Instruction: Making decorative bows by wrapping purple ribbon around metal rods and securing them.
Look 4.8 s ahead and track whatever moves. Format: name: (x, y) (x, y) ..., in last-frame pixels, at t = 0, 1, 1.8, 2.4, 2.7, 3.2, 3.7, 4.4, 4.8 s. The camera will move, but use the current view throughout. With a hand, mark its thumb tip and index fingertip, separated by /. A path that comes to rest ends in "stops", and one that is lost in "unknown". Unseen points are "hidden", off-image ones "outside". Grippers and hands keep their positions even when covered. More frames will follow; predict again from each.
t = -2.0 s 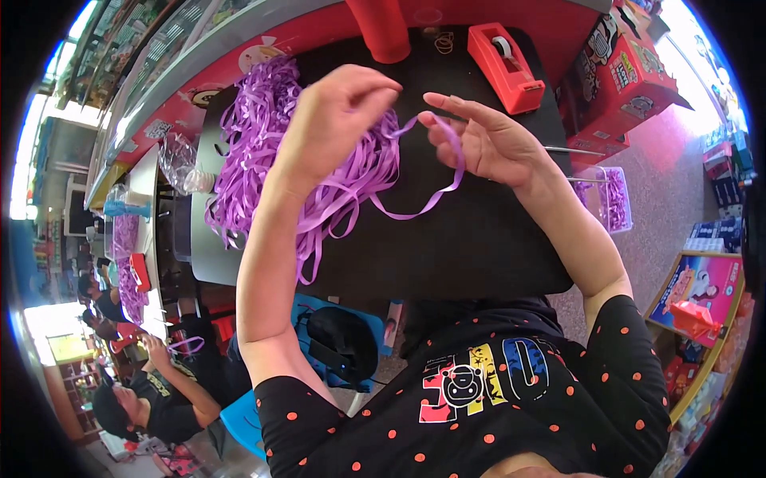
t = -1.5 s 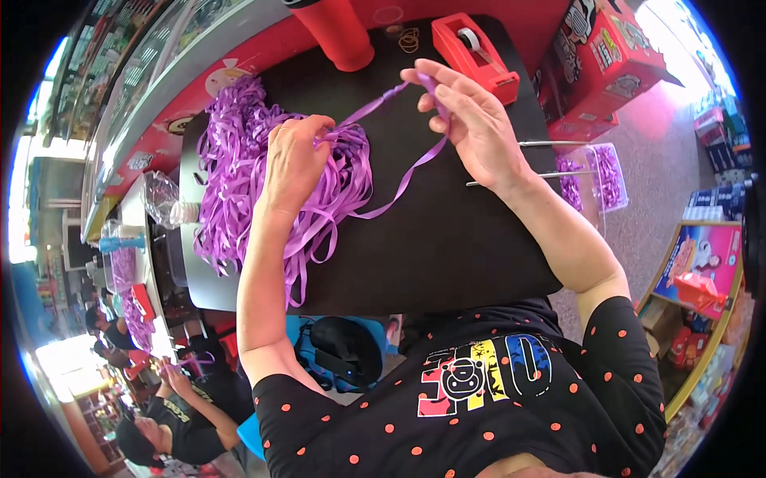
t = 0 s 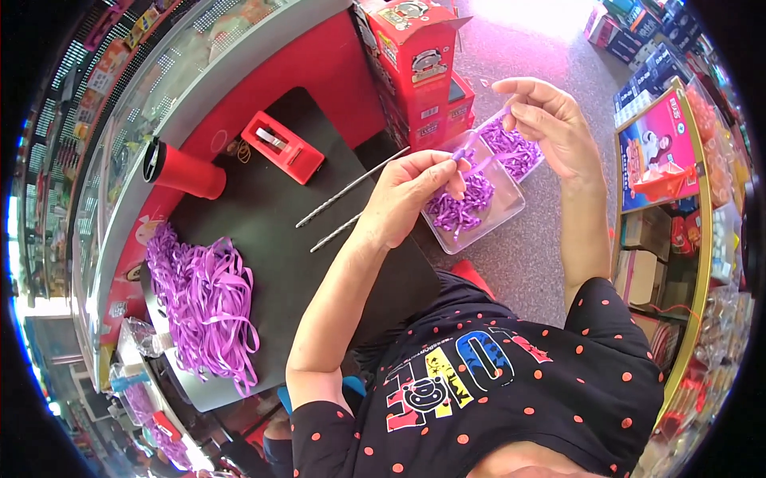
purple ribbon strand: (485, 127) (417, 134) (395, 165) (394, 169) (398, 170) (399, 171) (412, 180) (412, 193) (417, 200)
left hand: (451, 163)/(465, 166) (410, 130)/(409, 127) (390, 153)/(387, 152) (387, 162)/(384, 157) (387, 163)/(383, 159) (389, 163)/(387, 160) (390, 162)/(384, 158) (389, 163)/(386, 159) (387, 160)/(382, 154)
right hand: (521, 105)/(497, 87) (435, 141)/(430, 140) (410, 173)/(408, 176) (400, 174)/(397, 178) (407, 166)/(402, 158) (403, 173)/(400, 167) (432, 204)/(429, 198) (434, 223)/(433, 216) (445, 244)/(444, 238)

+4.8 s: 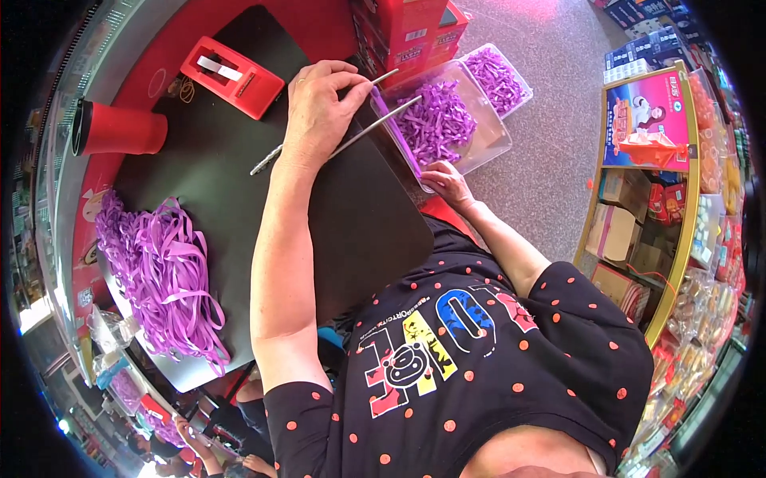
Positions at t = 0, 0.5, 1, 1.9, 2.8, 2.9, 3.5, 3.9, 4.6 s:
purple ribbon strand: (396, 134) (408, 157) (412, 158) (428, 180) (364, 68) (365, 69) (388, 108) (394, 127) (389, 124)
left hand: (366, 86)/(360, 78) (366, 85)/(360, 79) (361, 86)/(357, 79) (361, 85)/(360, 79) (360, 101)/(362, 84) (360, 101)/(362, 85) (361, 100)/(365, 84) (358, 100)/(361, 85) (355, 99)/(359, 83)
right hand: (424, 183)/(422, 176) (456, 238)/(452, 235) (463, 250)/(456, 231) (530, 335)/(512, 320) outside outside (426, 149)/(414, 136) (463, 198)/(449, 177) (515, 147)/(462, 111)

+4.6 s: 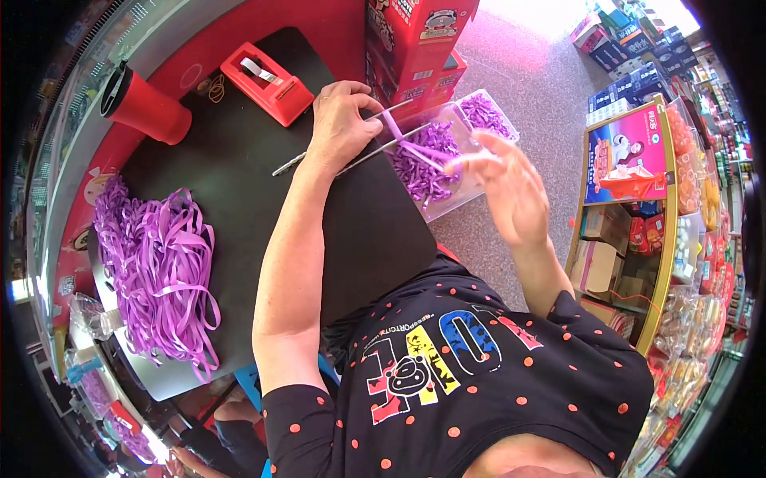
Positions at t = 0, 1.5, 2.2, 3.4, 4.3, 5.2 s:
purple ribbon strand: (405, 143) (393, 126) (393, 124) (400, 123) (397, 121) (395, 127)
piece of clear tape: hidden hidden hidden hidden (296, 83) (435, 154)
left hand: (372, 123)/(377, 110) (390, 158)/(401, 140) (386, 142)/(414, 135) (396, 138)/(416, 136) (397, 136)/(421, 128) (431, 151)/(414, 131)
right hand: (511, 159)/(469, 131) (426, 142)/(417, 134) (426, 119)/(419, 114) (280, 59)/(291, 63) (304, 87)/(318, 91) (441, 155)/(441, 157)

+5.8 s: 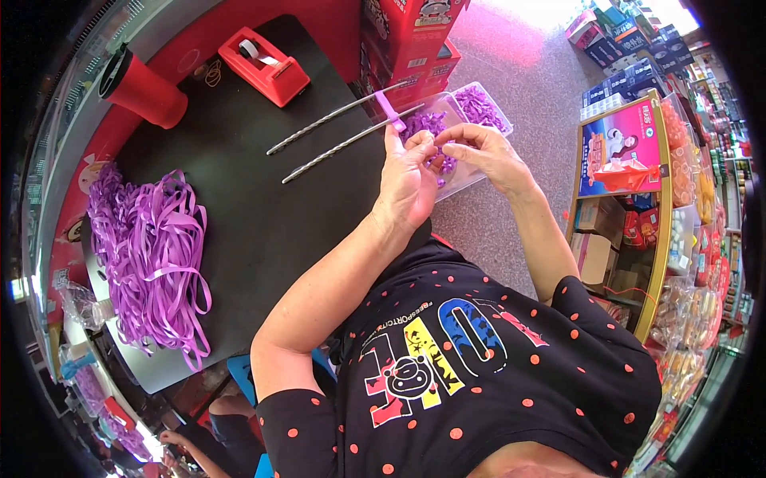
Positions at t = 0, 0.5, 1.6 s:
piece of clear tape: (433, 143) (397, 108) (387, 109)
right hand: (448, 145)/(441, 139) (407, 105)/(406, 105) (391, 105)/(400, 102)

